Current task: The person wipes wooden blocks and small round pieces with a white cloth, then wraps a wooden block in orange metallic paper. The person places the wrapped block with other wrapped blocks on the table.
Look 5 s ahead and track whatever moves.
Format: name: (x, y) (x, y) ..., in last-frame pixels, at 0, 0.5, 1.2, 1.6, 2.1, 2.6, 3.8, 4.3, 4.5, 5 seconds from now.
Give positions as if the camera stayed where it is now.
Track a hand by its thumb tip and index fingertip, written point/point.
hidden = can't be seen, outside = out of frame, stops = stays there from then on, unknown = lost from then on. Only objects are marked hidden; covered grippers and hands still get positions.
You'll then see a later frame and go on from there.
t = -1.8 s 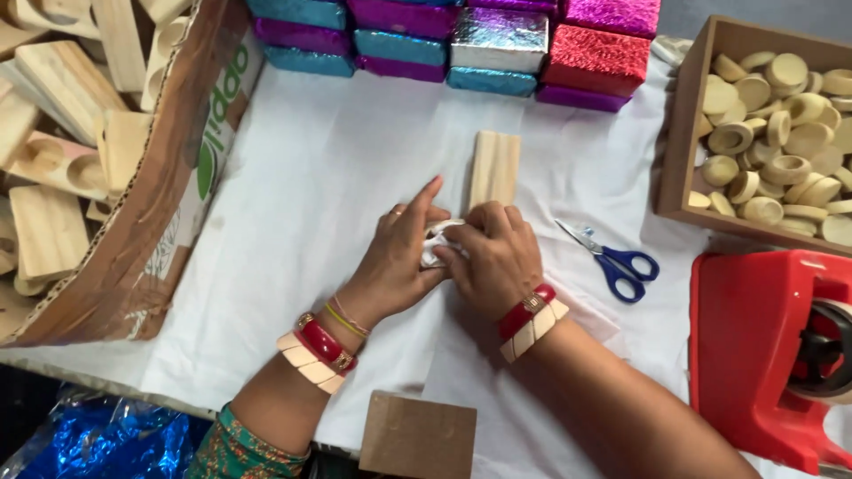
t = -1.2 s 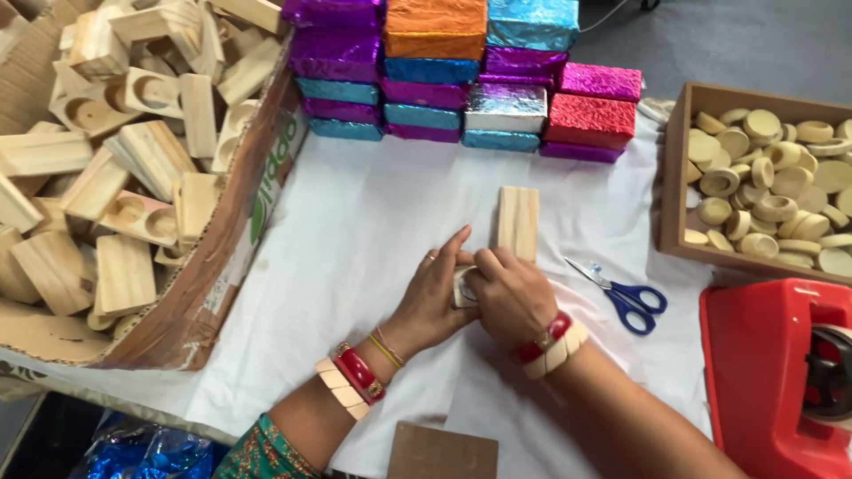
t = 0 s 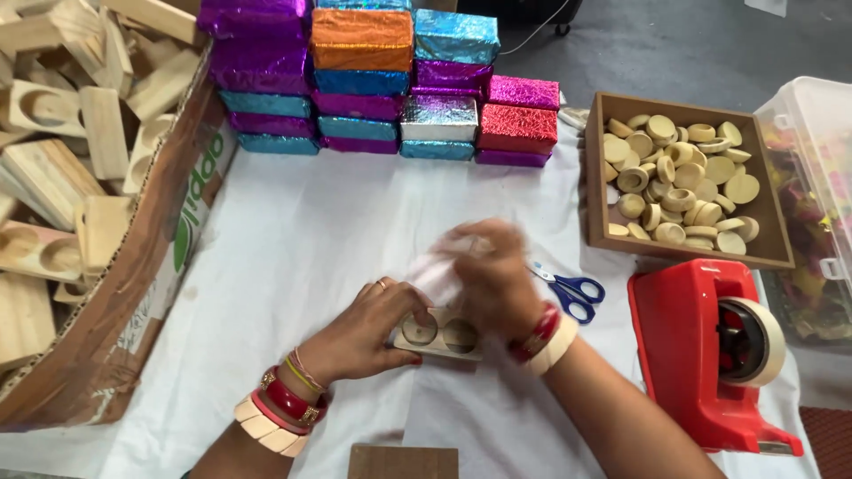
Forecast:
wooden block with two holes and swivel lid: (439, 333) (441, 331) (431, 293) (421, 259) (416, 279) (423, 285) (401, 285) (372, 262) (358, 250) (412, 274)
white cloth: (439, 271) (493, 220) (492, 248) (357, 335) (446, 306) (464, 282) (458, 314) (414, 301) (467, 267) (426, 276)
left hand: (418, 366)/(423, 323) (415, 358)/(404, 337) (413, 318)/(397, 302) (379, 271)/(404, 281) (385, 274)/(419, 275) (396, 283)/(432, 282) (358, 255)/(410, 273) (338, 244)/(378, 254) (326, 244)/(357, 246) (419, 318)/(402, 267)
right hand: (464, 263)/(451, 249) (505, 224)/(501, 212) (518, 220)/(509, 211) (386, 328)/(377, 329) (453, 277)/(439, 274) (478, 269)/(473, 264) (446, 279)/(443, 232) (432, 276)/(437, 237) (487, 236)/(495, 225) (452, 298)/(435, 275)

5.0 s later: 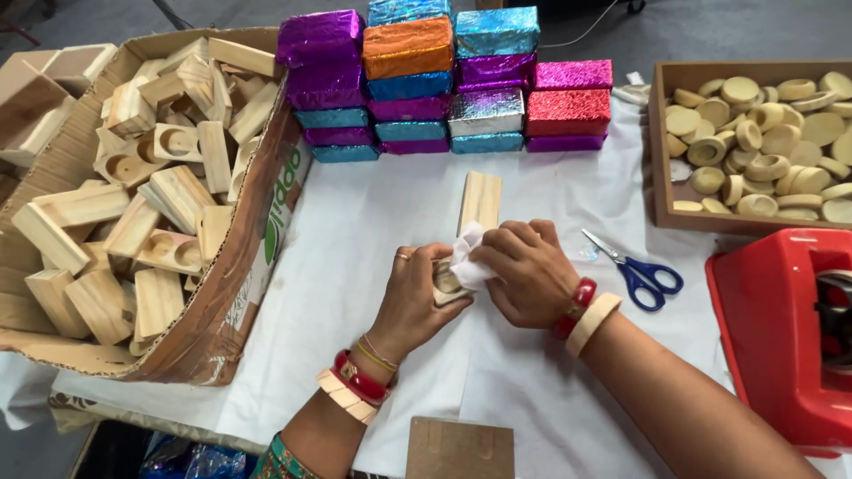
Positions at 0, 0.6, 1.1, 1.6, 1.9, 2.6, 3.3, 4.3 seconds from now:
wooden block with two holes and swivel lid: (459, 259) (473, 244) (470, 230) (479, 216) (481, 235) (476, 285) (478, 278) (489, 287)
white cloth: (470, 259) (482, 252) (460, 265) (481, 249) (476, 284) (476, 264) (508, 215) (514, 210)
left hand: (469, 301)/(449, 252) (466, 276)/(469, 249) (464, 281)/(448, 229) (459, 288)/(459, 238) (452, 278)/(466, 242) (495, 342)/(535, 330) (490, 353)/(516, 320) (492, 360)/(517, 316)
right hand: (496, 280)/(477, 258) (486, 269)/(487, 262) (479, 285)/(467, 271) (470, 285)/(462, 277) (485, 292)/(465, 284) (500, 276)/(485, 265) (521, 237)/(512, 223) (538, 218)/(533, 207)

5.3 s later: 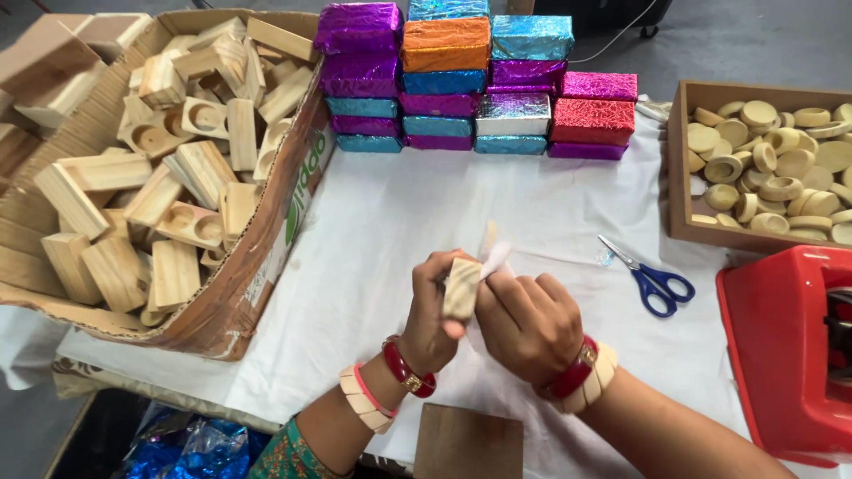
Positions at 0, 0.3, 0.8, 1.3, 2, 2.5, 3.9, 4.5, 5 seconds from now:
wooden block with two holes and swivel lid: (462, 287) (462, 320) (431, 272) (449, 283) (454, 310) (426, 264) (485, 283) (488, 266) (488, 266)
white cloth: (495, 261) (523, 418) (500, 302) (487, 281) (522, 367) (572, 393) outside (661, 366) (629, 347)
left hand: (453, 330)/(458, 252) (468, 370)/(459, 290) (368, 262)/(422, 225) (419, 294)/(451, 247) (435, 363)/(448, 273) (354, 246)/(409, 206) (461, 288)/(463, 249) (699, 245)/(720, 225) (775, 135)/(812, 111)
right hand: (482, 297)/(479, 284) (478, 330)/(457, 320) (509, 286)/(505, 274) (472, 307)/(470, 301) (517, 301)/(501, 317) (553, 372)/(568, 357) outside/(591, 448) (636, 417)/(643, 399) (613, 407)/(620, 386)

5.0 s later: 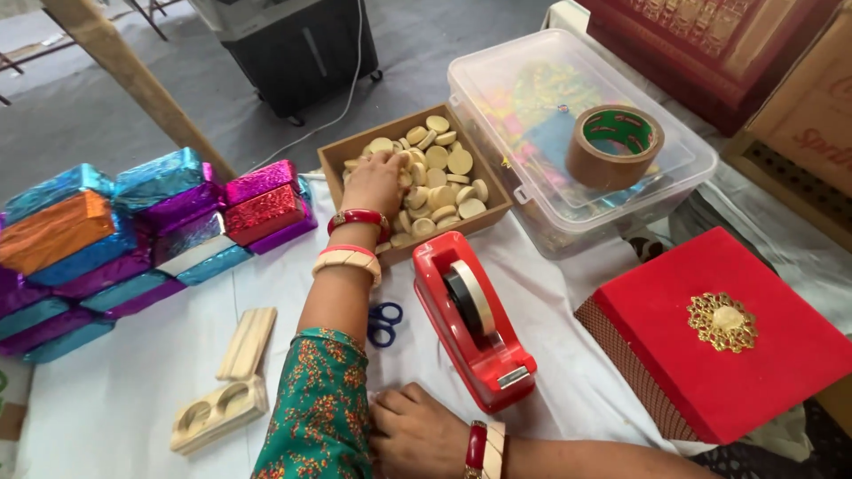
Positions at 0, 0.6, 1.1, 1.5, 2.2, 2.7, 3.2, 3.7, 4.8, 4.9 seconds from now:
white cloth: (373, 403) (373, 406) (373, 409) (371, 408) outside outside (348, 413) (316, 469) (339, 444) (351, 440)
small round wooden cup: hidden hidden (412, 178) (392, 349) (342, 383) hidden hidden hidden (317, 425) (319, 424)
small round wooden cup: hidden hidden hidden (409, 363) (387, 347) stops
left hand: (398, 179)/(408, 154) (425, 156)/(409, 145) (408, 177)/(408, 167) (396, 359)/(384, 342) (330, 386)/(337, 372) (290, 396)/(339, 384) (307, 404)/(336, 396) (297, 399)/(317, 395) (300, 435)/(302, 403) (311, 459)/(301, 412)
right hand: (381, 464)/(379, 442) (381, 466)/(381, 443) (383, 472)/(375, 448) (378, 478)/(367, 455) outside (290, 444)/(262, 426) (346, 359)/(346, 359) (319, 432)/(305, 416) (334, 435)/(326, 428) (345, 435)/(340, 428)

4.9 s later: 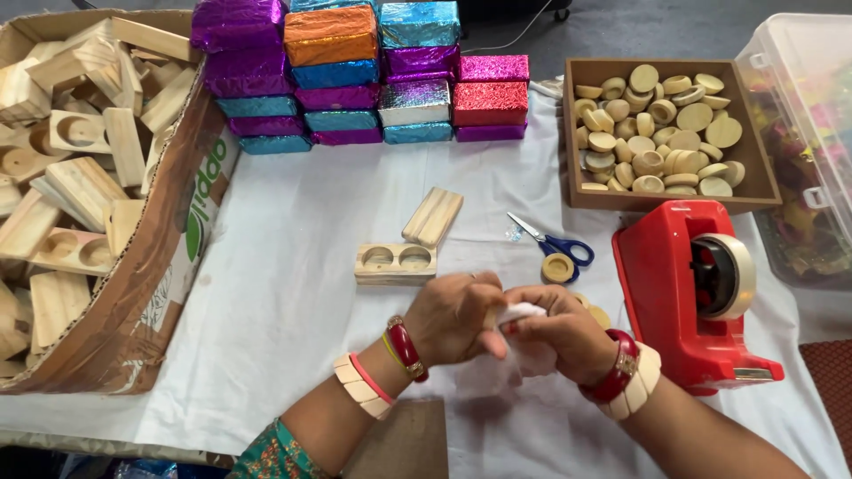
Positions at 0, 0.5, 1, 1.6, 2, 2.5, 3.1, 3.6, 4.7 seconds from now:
white cloth: (511, 333) (509, 341) (482, 364) (475, 363) (462, 352) (478, 351) (505, 349) (576, 302) (517, 326)
small round wooden cup: (485, 304) (485, 304) (422, 247) (414, 262) stops
small round wooden cup: (558, 267) (558, 267) (558, 267) (558, 267) (558, 267) (566, 265) (546, 282) (526, 300) hidden
left hand: (508, 330)/(491, 285) (476, 269)/(497, 296) (449, 268)/(428, 233) (402, 259)/(399, 255) (421, 263)/(418, 257) (562, 280)/(589, 253) (514, 297)/(529, 276) (510, 294)/(531, 287) (502, 280)/(526, 272)
right hand: (507, 326)/(503, 317) (511, 318)/(512, 315) (487, 353)/(485, 342) (484, 357)/(480, 342) (478, 359)/(473, 343) (471, 355)/(468, 338) (500, 297)/(520, 264) (497, 318)/(549, 246) (535, 289)/(530, 279)

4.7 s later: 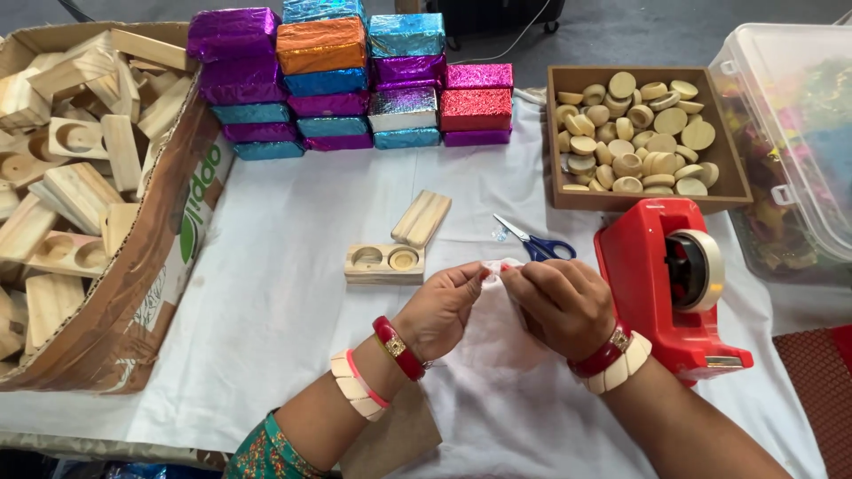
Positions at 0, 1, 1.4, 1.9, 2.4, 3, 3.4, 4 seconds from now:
wooden block with two holes and swivel lid: (386, 261) (386, 261) (386, 261) (386, 261) (386, 261) (369, 254) (384, 247) (389, 243)
white cloth: (497, 317) (587, 370) (470, 357) (495, 409) (494, 404) (496, 406) (498, 408) (492, 403)
small round wooden cup: hidden (474, 259) (475, 277) (364, 255) (361, 248) (361, 248) hidden hidden
left hand: (485, 274)/(508, 266) (483, 286)/(500, 250) (458, 280)/(492, 257) (366, 270)/(360, 246) (369, 285)/(362, 240) (351, 275)/(341, 220) (375, 244)/(386, 192) (356, 273)/(401, 185)
right hand: (514, 280)/(508, 270) (518, 311)/(507, 303) (492, 300)/(487, 289) (468, 370)/(453, 361) (472, 362)/(453, 353) (473, 360)/(451, 351) (472, 362)/(453, 351) (468, 357)/(457, 343)

